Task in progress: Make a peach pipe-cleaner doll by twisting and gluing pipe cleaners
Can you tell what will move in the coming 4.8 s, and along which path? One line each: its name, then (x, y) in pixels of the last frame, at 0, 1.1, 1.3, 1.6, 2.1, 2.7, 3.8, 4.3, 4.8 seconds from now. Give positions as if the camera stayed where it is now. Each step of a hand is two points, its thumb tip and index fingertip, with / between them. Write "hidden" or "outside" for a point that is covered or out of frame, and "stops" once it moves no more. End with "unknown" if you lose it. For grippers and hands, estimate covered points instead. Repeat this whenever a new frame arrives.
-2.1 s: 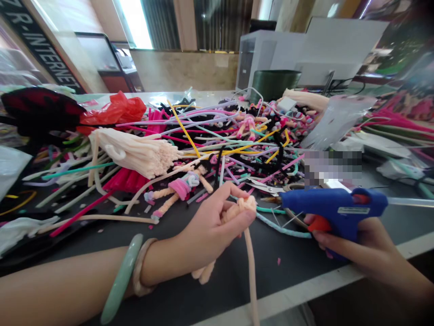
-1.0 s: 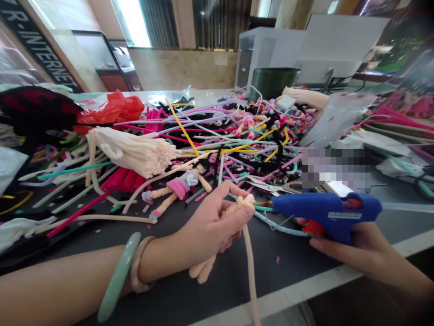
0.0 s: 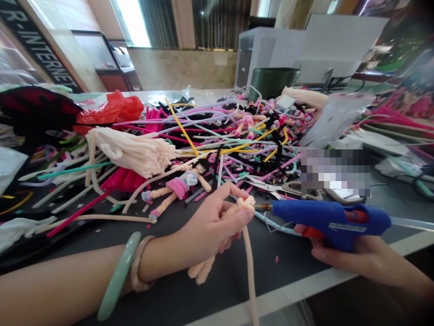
blue hot glue gun: (331, 221) (338, 226) (338, 226) (339, 226) (339, 226) (341, 227) (340, 226) (338, 225) (336, 225)
right hand: (309, 247)/(300, 232) (309, 246)/(304, 243) (309, 253)/(306, 247) (311, 251)/(307, 245) (312, 251)/(308, 247) (313, 252)/(309, 248) (312, 250)/(309, 246) stops

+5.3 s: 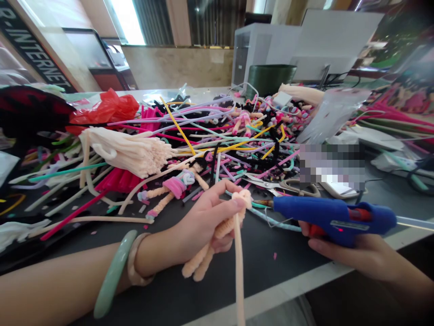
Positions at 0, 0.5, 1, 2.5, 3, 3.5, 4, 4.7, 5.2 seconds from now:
blue hot glue gun: (332, 218) (335, 219) (343, 220) (332, 223) (332, 224) (333, 223) (331, 223) stops
left hand: (245, 198)/(242, 201) (245, 198)/(240, 201) (259, 217)/(249, 212) (259, 219)/(250, 213) (260, 219)/(251, 212) (259, 218)/(251, 211) (257, 215)/(248, 211) stops
right hand: (307, 240)/(305, 234) (307, 242)/(302, 231) (309, 242)/(307, 235) (307, 245)/(309, 246) (309, 246)/(310, 247) (308, 247)/(309, 248) (309, 245)/(309, 246) (306, 246)/(306, 241) (307, 243)/(304, 236)

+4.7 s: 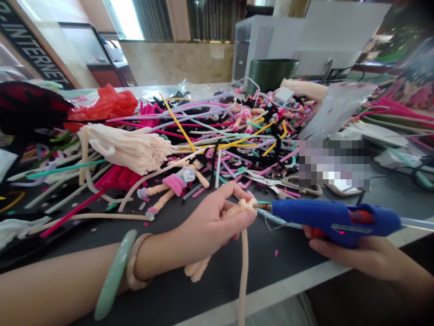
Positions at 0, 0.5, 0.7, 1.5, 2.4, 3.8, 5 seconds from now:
blue hot glue gun: (334, 220) (335, 218) (336, 217) (335, 214) (402, 153) (394, 161) (394, 161)
left hand: (258, 210)/(249, 207) (258, 210)/(249, 206) (257, 210)/(249, 206) (254, 205)/(247, 203) (254, 202)/(245, 202) (253, 203)/(245, 202) (262, 214)/(249, 201)
right hand: (308, 243)/(307, 239) (309, 240)/(306, 233) (309, 239)/(307, 233) (306, 236)/(305, 229) (338, 176)/(350, 184) (286, 291)/(297, 267) (297, 252)/(303, 286)

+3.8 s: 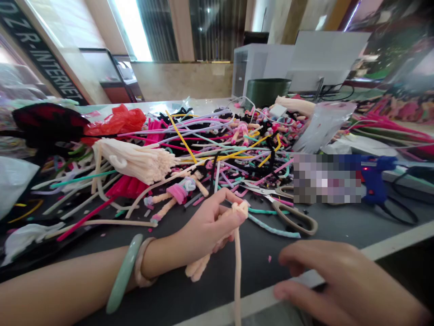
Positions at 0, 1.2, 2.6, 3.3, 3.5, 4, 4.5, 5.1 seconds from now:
left hand: (246, 210)/(240, 210) (253, 220)/(244, 208) (254, 230)/(242, 210) (240, 207)/(243, 210) (241, 208)/(243, 208) (241, 209)/(241, 204) (240, 210)/(237, 209) (238, 207)/(236, 211)
right hand: (274, 288)/(288, 272) (282, 253)/(288, 284) (269, 225)/(253, 223) (263, 226)/(253, 231) (262, 224)/(252, 227) (262, 224)/(253, 225) (261, 223)/(253, 223) (262, 223)/(254, 227)

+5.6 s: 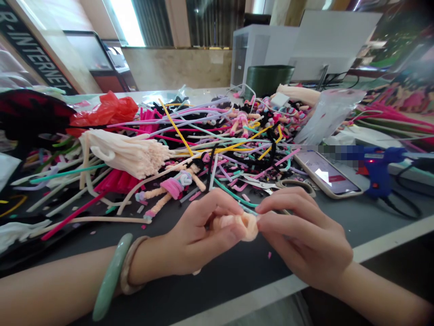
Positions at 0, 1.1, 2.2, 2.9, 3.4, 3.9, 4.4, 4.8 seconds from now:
peach pipe-cleaner doll in progress: (235, 225) (248, 245) (233, 216) stops
light blue pipe cleaner: (234, 194) (243, 166) stops
left hand: (239, 229)/(243, 223) (241, 261)/(263, 252) (241, 221)/(244, 211) (242, 221)/(243, 211) (241, 219)/(243, 210) (244, 221)/(240, 214) stops
right hand: (268, 220)/(260, 230) (271, 235)/(261, 243) (256, 232)/(251, 213) (256, 226)/(251, 213) (255, 224)/(250, 210) stops

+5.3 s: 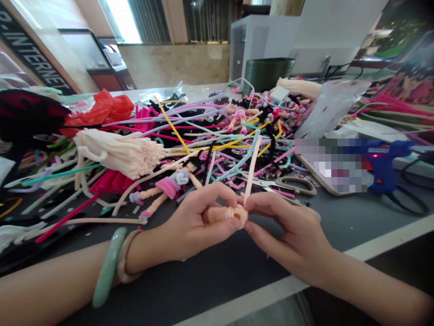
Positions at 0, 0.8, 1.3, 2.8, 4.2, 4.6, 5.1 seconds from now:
right hand: (250, 227)/(243, 209) (259, 220)/(245, 211) (253, 224)/(244, 210) (250, 227)/(244, 211) (249, 228)/(247, 214) (248, 226)/(245, 214) (251, 225)/(244, 215)

